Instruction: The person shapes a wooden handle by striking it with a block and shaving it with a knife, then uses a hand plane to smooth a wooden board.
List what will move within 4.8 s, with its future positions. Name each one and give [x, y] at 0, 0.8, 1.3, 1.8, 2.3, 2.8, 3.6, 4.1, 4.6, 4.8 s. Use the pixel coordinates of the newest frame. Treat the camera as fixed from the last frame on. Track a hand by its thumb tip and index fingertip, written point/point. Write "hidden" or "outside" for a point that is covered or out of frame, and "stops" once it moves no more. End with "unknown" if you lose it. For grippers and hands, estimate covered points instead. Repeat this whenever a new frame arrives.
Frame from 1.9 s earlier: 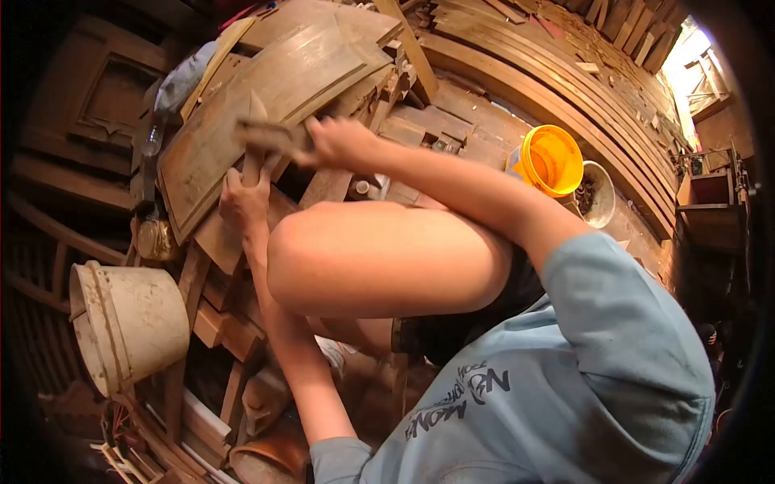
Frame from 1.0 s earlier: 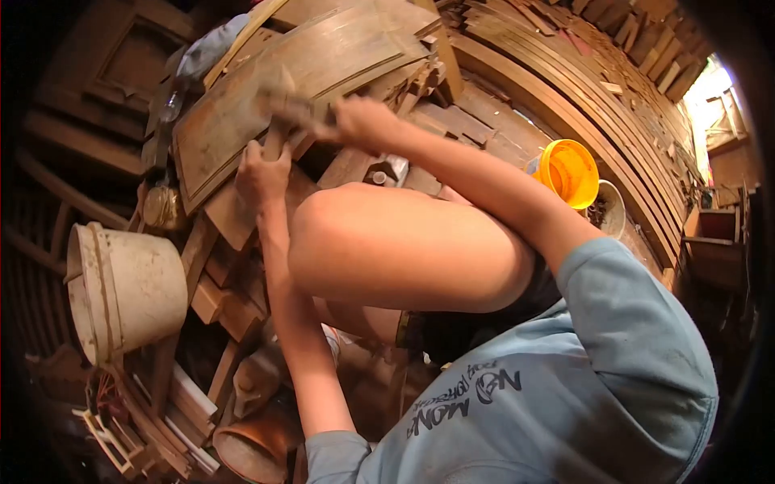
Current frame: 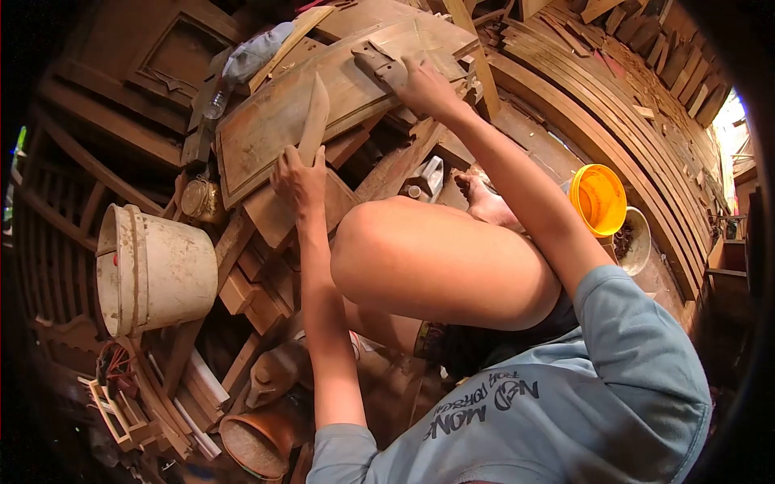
curved wooden handle piece: [315, 120] [295, 122] [295, 119] [331, 126] [319, 123] [318, 131] [320, 127] [299, 107] [334, 104] [334, 106]
left hand: [322, 149]/[298, 154] [300, 149]/[285, 139] [293, 150]/[287, 143] [302, 145]/[300, 155] [292, 146]/[293, 158] [291, 147]/[293, 159] [289, 150]/[291, 161] [278, 151]/[253, 152] [333, 152]/[313, 137] [332, 150]/[312, 135]
right hand: [396, 86]/[407, 64] [407, 112]/[412, 78] [407, 115]/[411, 79] [379, 134]/[358, 100] [327, 114]/[327, 92] [308, 151]/[303, 113] [319, 109]/[319, 85] [323, 120]/[321, 103] [330, 101]/[326, 95] [334, 98]/[325, 107]

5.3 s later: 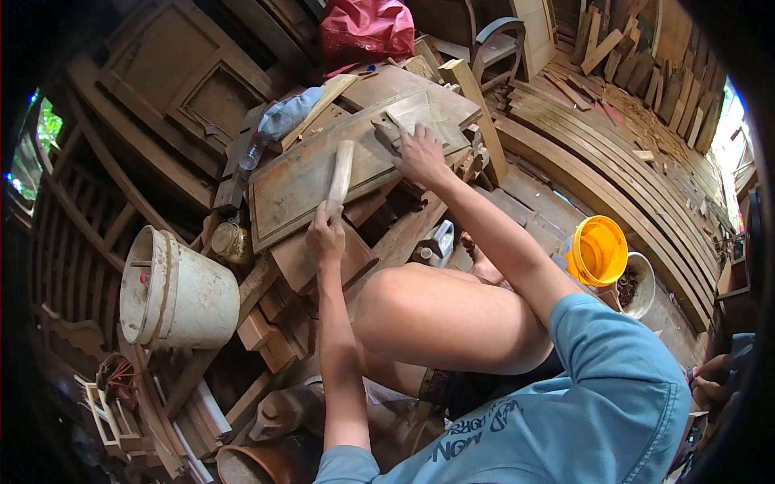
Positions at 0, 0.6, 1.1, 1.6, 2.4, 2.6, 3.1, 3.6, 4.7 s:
curved wooden handle piece: [340, 181] [339, 174] [336, 178] [328, 186] [326, 188] [325, 187] [333, 191] [341, 186] [351, 189]
flat dark wooden sanding block: [404, 148] [351, 199] [346, 201] [349, 180] [349, 170] [344, 172] [360, 155] [373, 154] [373, 179]
left hand: [338, 205]/[325, 199] [339, 205]/[326, 214] [328, 205]/[322, 210] [325, 209]/[318, 214] [325, 212]/[317, 210] [319, 215]/[316, 212] [326, 221]/[324, 216] [348, 205]/[334, 198] [350, 211]/[341, 217]
right hand: [395, 153]/[401, 123] [366, 213]/[344, 189] [346, 211]/[316, 191] [343, 189]/[331, 182] [350, 173]/[351, 168] [358, 186]/[346, 175] [368, 168]/[366, 157] [380, 170]/[377, 136] [379, 195]/[368, 181]

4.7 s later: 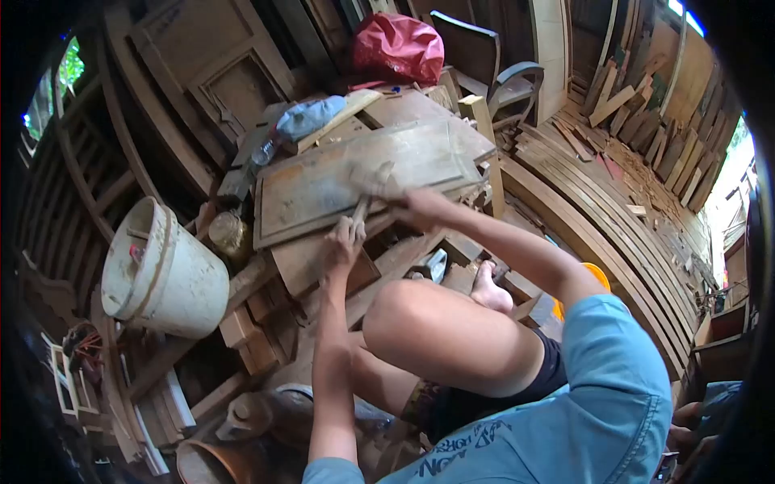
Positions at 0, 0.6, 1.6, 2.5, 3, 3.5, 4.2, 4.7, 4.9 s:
curved wooden handle piece: [366, 203] [354, 193] [352, 200] [347, 196] [356, 203] [354, 206] [358, 199] stops
flat dark wooden sanding block: [392, 197] [425, 189] [387, 192] [379, 183] [395, 187] [388, 198] [393, 211] [385, 187] [383, 205]
left hand: [362, 225]/[351, 229] [353, 224]/[343, 221] [353, 223]/[342, 222] [344, 219]/[333, 214] [352, 220]/[341, 221] [353, 221]/[339, 222] [354, 220]/[341, 222] [353, 220]/[340, 213] [353, 221]/[344, 211]
right hand: [393, 213]/[383, 198] [431, 209]/[421, 189] [374, 224]/[364, 195] [389, 203]/[388, 169] [381, 213]/[374, 170] [384, 217]/[370, 194] [380, 220]/[378, 178] [378, 199]/[378, 168] [376, 231]/[370, 180]

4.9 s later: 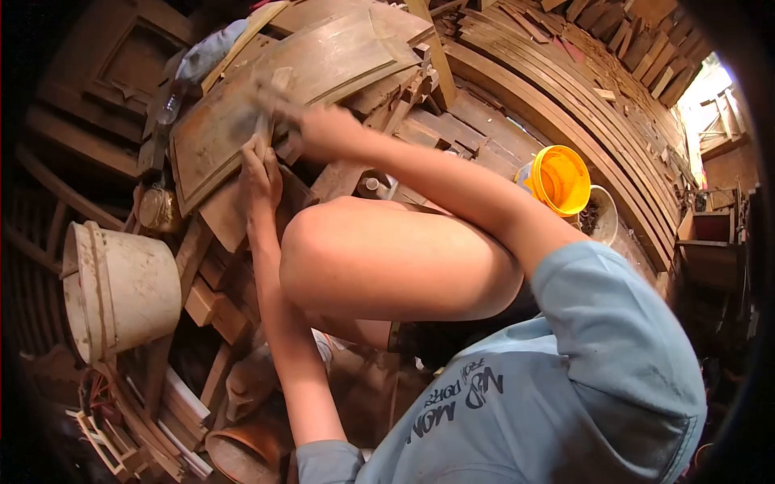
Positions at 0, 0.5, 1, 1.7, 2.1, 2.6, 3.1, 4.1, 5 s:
flat dark wooden sanding block: [297, 117] [288, 139] [305, 92] [285, 138] [297, 99] [290, 136] [298, 88] [301, 110] [302, 110]
right hand: [297, 150]/[274, 93] [293, 144]/[274, 102] [290, 103]/[275, 73] [293, 141]/[274, 114] [293, 117]/[279, 92] [299, 136]/[267, 97] [286, 111]/[267, 78] [298, 134]/[271, 87] [290, 127]/[274, 84]

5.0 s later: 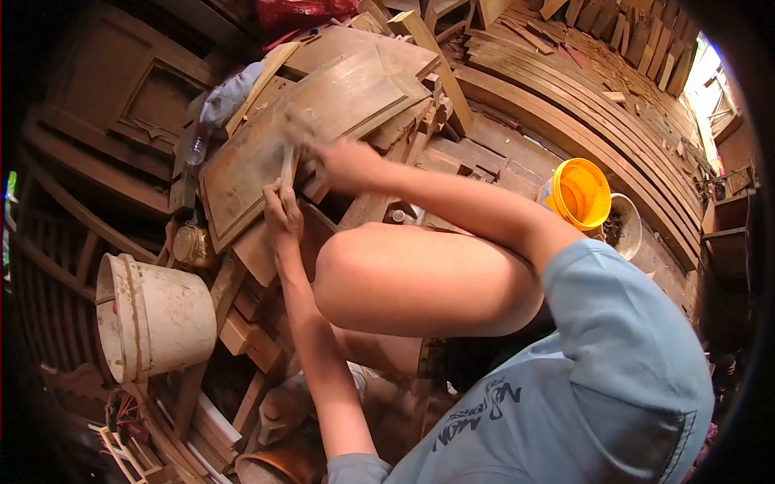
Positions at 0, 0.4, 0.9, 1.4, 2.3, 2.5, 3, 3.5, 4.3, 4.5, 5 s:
curved wooden handle piece: [288, 166] [290, 154] [290, 159] [288, 165] [289, 155] [288, 163] [289, 164] [289, 155] stops
flat dark wooden sanding block: [323, 152] [310, 180] [325, 128] [322, 152] [325, 166] [325, 134] [329, 140] [358, 124] [357, 102] stops
right hand: [313, 169]/[294, 129] [339, 204]/[300, 172] [321, 148]/[301, 115] [326, 169]/[300, 137] [336, 186]/[305, 157] [332, 156]/[315, 124] [336, 159]/[326, 128] [359, 144]/[355, 114] [323, 184]/[282, 173] [322, 146]/[287, 130] [325, 102]/[300, 82]

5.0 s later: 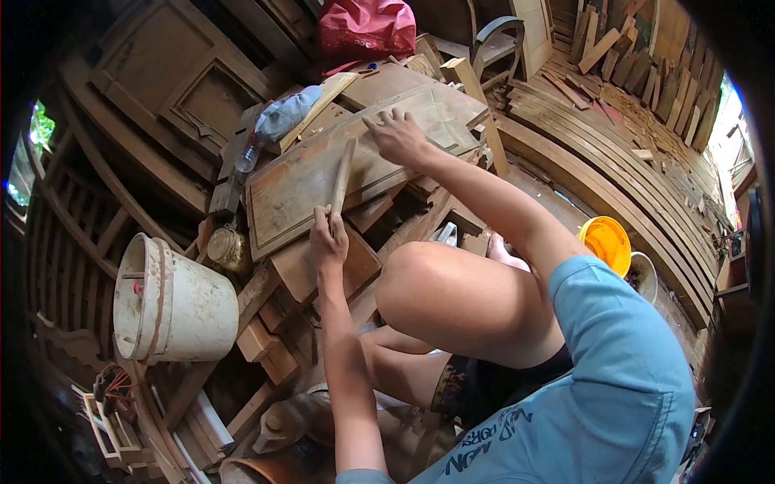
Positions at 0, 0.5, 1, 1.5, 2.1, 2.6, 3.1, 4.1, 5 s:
flat dark wooden sanding block: [409, 142] [409, 142] [415, 145] [353, 189] [375, 166] [380, 161] [366, 194] [385, 156] [394, 171]
left hand: [333, 209]/[330, 215] [335, 209]/[331, 214] [340, 212]/[332, 209] [345, 218]/[331, 213] [344, 212]/[334, 211] [347, 213]/[337, 210] [350, 217]/[339, 214] [357, 216]/[347, 209] [352, 214]/[342, 215]
right hand: [382, 138]/[362, 114] [414, 125]/[407, 90] [398, 154]/[395, 123] [348, 207]/[311, 195] [346, 172]/[332, 156] [355, 159]/[350, 147] [344, 155]/[337, 143] [351, 169]/[344, 160] [362, 166]/[354, 159]

